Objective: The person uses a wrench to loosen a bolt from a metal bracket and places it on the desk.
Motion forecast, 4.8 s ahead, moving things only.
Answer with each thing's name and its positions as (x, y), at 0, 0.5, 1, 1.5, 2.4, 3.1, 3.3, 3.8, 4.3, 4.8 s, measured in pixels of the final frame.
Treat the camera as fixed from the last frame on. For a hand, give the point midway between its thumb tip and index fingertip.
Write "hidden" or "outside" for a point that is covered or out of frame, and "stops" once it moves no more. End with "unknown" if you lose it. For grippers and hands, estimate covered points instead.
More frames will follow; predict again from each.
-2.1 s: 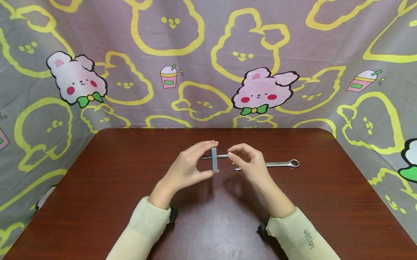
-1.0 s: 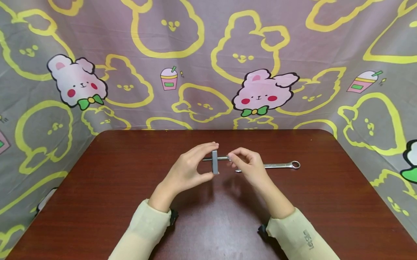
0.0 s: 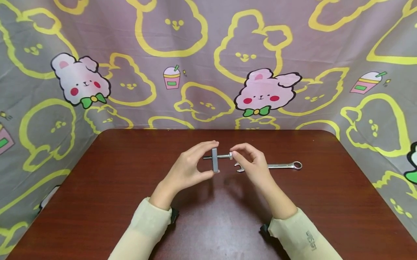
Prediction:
right hand: (231, 152) (230, 156) (229, 158) (232, 153) (228, 161) (227, 160) (228, 159) (226, 160) (229, 157) (232, 156)

